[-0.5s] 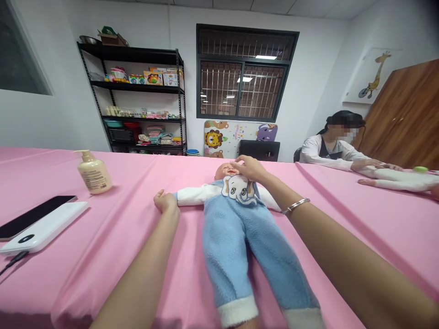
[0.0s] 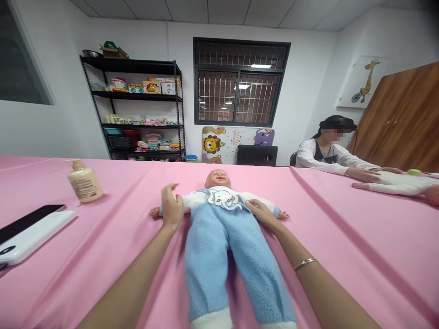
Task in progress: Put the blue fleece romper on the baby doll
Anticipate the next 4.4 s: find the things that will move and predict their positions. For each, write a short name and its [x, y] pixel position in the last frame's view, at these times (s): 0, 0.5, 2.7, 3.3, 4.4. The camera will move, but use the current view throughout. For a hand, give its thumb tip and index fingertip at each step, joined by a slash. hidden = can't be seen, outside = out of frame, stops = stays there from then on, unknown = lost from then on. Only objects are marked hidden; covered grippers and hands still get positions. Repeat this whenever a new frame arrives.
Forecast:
left hand: [178, 198]/[179, 187] [202, 195]/[200, 204] [194, 212]/[195, 211] [201, 201]/[208, 200] [239, 197]/[238, 195]
right hand: [244, 204]/[245, 205] [246, 204]/[247, 205] [247, 206]/[246, 207] [247, 208]/[244, 208] [266, 195]/[295, 182]

